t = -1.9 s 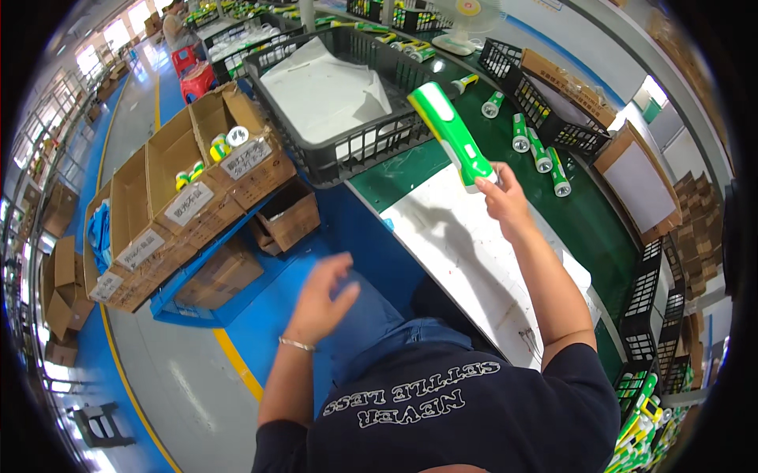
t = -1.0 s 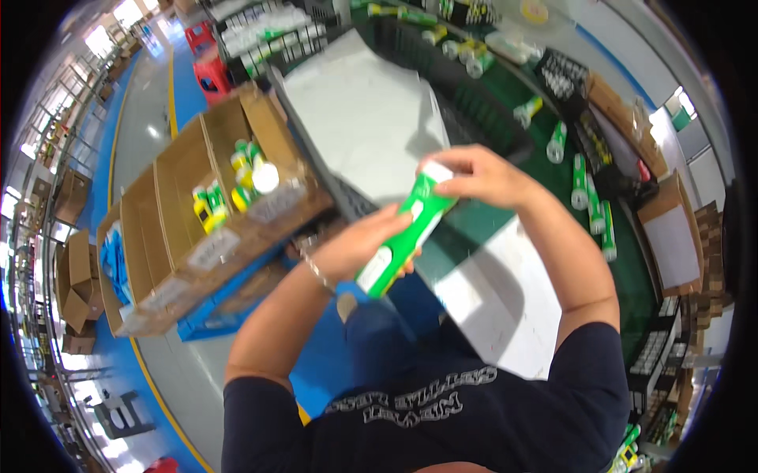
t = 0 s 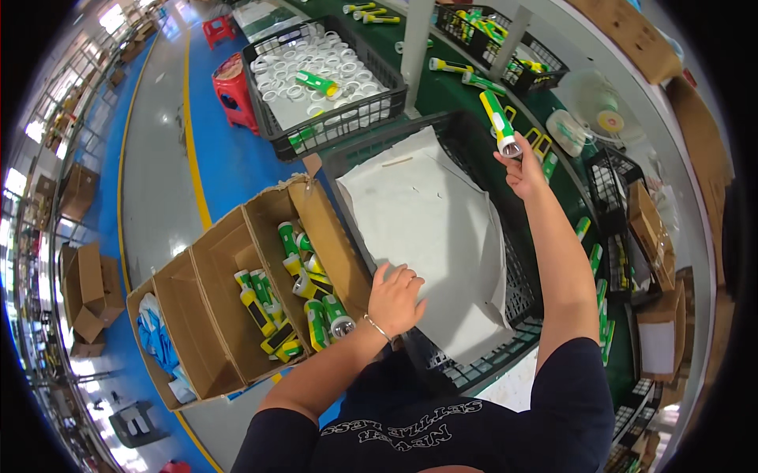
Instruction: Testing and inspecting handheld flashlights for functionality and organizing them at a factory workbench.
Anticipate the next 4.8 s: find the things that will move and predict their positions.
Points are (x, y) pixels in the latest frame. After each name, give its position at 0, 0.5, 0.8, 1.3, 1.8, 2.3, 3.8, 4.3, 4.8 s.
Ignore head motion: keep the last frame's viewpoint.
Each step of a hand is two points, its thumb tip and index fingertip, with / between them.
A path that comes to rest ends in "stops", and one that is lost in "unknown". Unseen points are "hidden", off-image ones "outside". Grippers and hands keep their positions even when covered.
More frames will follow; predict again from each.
green and yellow flashlight: (499, 123) (405, 108) (383, 93) (514, 141) (514, 173) (527, 196) (443, 77) stops
left hand: (422, 299)/(421, 282) (392, 326)/(391, 308) (352, 359)/(349, 343) (424, 335)/(428, 319) (434, 330)/(437, 319) (432, 327)/(433, 321) (432, 329)/(434, 323) (432, 327)/(434, 321) (437, 323)/(438, 319)
right hand: (514, 134)/(504, 147) (428, 113)/(424, 131) (408, 94)/(404, 111) (525, 145)/(520, 159) (517, 197)/(519, 205) (526, 224)/(528, 230) (476, 134)/(481, 126) (475, 127)/(478, 131) (475, 121)/(475, 131)

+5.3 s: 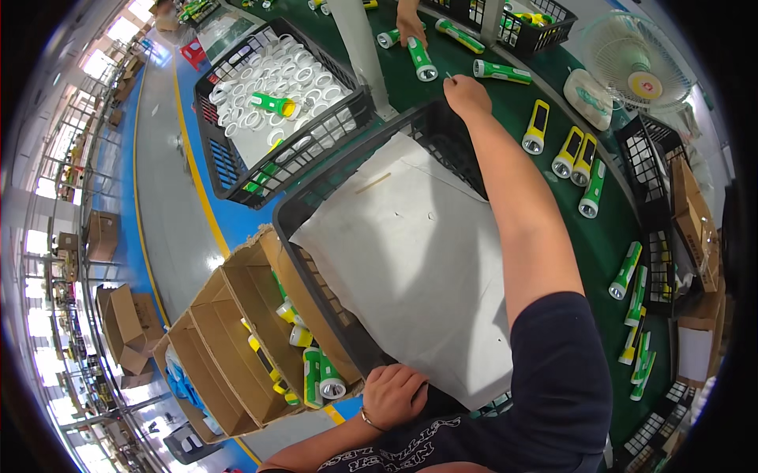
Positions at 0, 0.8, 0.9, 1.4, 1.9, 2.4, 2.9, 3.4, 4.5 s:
green and yellow flashlight: (643, 376) (643, 376) (643, 376) (644, 373) outside outside (579, 469) outside outside
white charging cable: hidden (554, 463) (554, 463) (554, 463) (554, 463) (554, 463) (583, 448) (557, 464) outside
small thin metal pin: (449, 76) (598, 461) (600, 460) hidden hidden hidden hidden hidden hidden
left hand: (425, 385)/(424, 380) (413, 357)/(412, 348) (422, 364)/(420, 352) (552, 458)/(560, 456) outside (589, 471)/(586, 472) (592, 463)/(587, 464) (584, 472)/(580, 470) (552, 470)/(565, 461)
right hand: (449, 81)/(454, 87) (595, 459)/(595, 458) (595, 460)/(598, 459) (630, 390)/(644, 384) outside (610, 462)/(600, 454) outside outside outside/(587, 472)

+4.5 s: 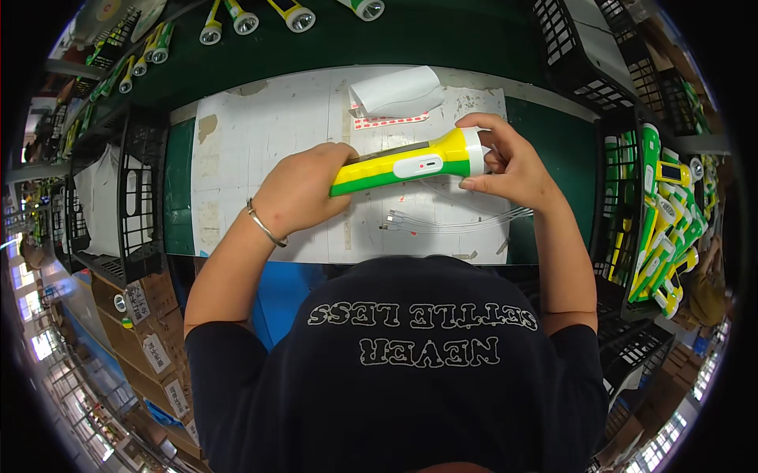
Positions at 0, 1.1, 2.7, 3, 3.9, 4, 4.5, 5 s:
green and yellow flashlight: (406, 163) (416, 125) (632, 139) (686, 239) hidden hidden hidden hidden
green and yellow flashlight: (361, 6) (361, 6) (361, 6) (361, 6) (447, 47) (454, 98) (424, 136) (424, 142)
white charging cable: (491, 203) (471, 187) (446, 191) (446, 191) (446, 191) (446, 191) (446, 183) (446, 175)
left hand: (346, 193)/(353, 161) (408, 171)/(392, 123) (418, 129)/(407, 89) (399, 79)/(388, 45) (407, 8)/outside (414, 46)/(400, 11) (420, 99)/(442, 116) (428, 112)/(439, 117)
right hand: (462, 189)/(456, 124) (437, 148)/(439, 154) (559, 186)/(584, 158) (666, 241)/(678, 250) (554, 132)/(545, 99) (478, 156)/(449, 145) (421, 203)/(422, 205) (451, 184)/(463, 187)

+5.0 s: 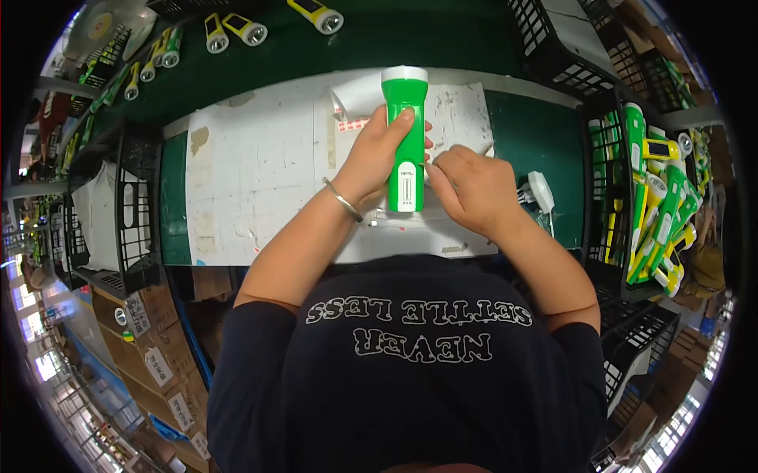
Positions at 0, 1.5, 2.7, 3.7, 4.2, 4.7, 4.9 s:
green and yellow flashlight: (406, 140) (413, 152) (413, 127) (541, 114) (678, 215) hidden hidden
green and yellow flashlight: (315, 13) (315, 13) (315, 13) (315, 13) (351, 2) (345, 39) (422, 130)
white charging cable: (429, 169) (451, 194) (456, 173) (452, 189) stops
left hand: (405, 109)/(418, 114) (367, 181)/(376, 144) (399, 174)/(389, 118) (432, 97)/(428, 65) (385, 28)/(371, 13) (333, 14)/outside (372, 67)/(374, 26)
right hand: (434, 176)/(446, 178) (456, 175)/(448, 116) (434, 141)/(436, 153) (535, 181)/(556, 147) (667, 231)/(676, 237) (656, 221)/(665, 206) (490, 201)/(486, 166)

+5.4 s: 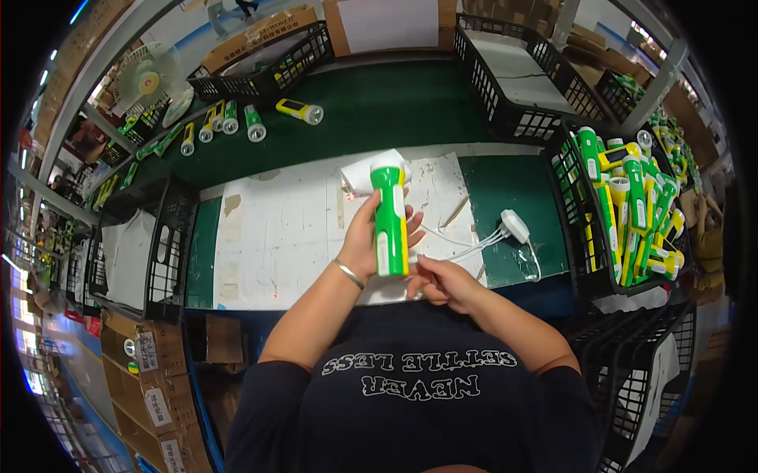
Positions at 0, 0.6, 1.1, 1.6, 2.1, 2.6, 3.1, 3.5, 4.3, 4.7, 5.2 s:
green and yellow flashlight: (391, 220) (399, 199) (387, 201) (383, 195) (380, 198) (380, 202) (370, 204) (369, 195) (394, 187) (357, 180) (402, 151)
white charging cable: (448, 239) (426, 224) (418, 221) (413, 196) (431, 229) (434, 231) (416, 219) (417, 215) (445, 233) (435, 236) (426, 250)
left hand: (375, 189)/(408, 192) (389, 174)/(410, 187) (368, 174)/(393, 182) (367, 175)/(393, 181) (379, 178)/(400, 185) (343, 237)/(350, 212) (360, 238)/(378, 202) (352, 229)/(382, 195) (389, 227)/(382, 180) (364, 190)/(357, 172) (403, 175)/(403, 152)
right hand: (421, 254)/(400, 275) (436, 218)/(429, 220) (403, 261)/(413, 255) (386, 205)/(412, 206) (416, 178)/(426, 190) (430, 219)/(420, 178) (407, 215)/(412, 204) (403, 210)/(409, 204) (411, 198)/(414, 204) (416, 212)/(420, 218) (422, 213)/(434, 178)

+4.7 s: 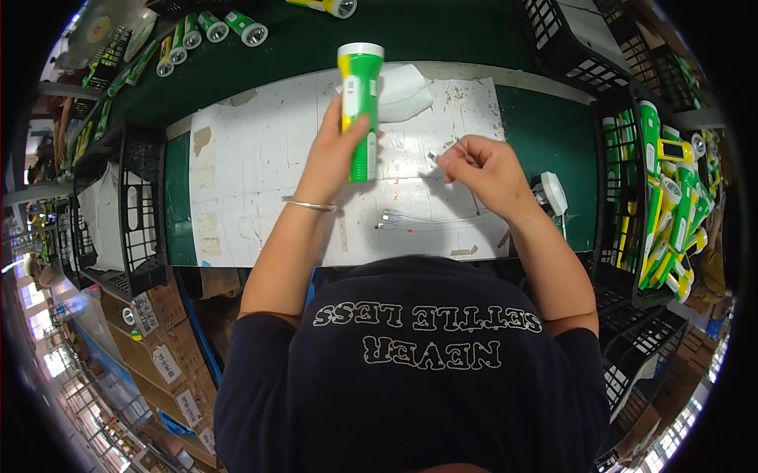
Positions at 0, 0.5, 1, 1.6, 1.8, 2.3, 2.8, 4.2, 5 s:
green and yellow flashlight: (360, 112) (436, 93) (699, 198) hidden hidden hidden hidden hidden hidden
green and yellow flashlight: (324, 5) (324, 5) outside (322, 9) (317, 15) (433, 48) (424, 107) (414, 136) (426, 154)
white charging cable: (455, 177) (441, 191) (441, 191) (441, 191) (441, 191) (441, 191) hidden (430, 116) (462, 191)
left hand: (369, 122)/(359, 93) (433, 122)/(431, 79) (352, 28)/outside (346, 35)/(344, 0) (350, 31)/(338, 11) (354, 67)/(362, 17) (399, 75)/(426, 83) (399, 88)/(430, 105) (383, 180)/(399, 142)
right hand: (440, 161)/(443, 166) (451, 172)/(472, 122) (697, 218)/(697, 227) (666, 180)/(677, 171) (618, 155)/(628, 140) (505, 94)/(486, 87) (415, 182)/(418, 158) (406, 141)/(435, 144) (457, 179)/(449, 122)

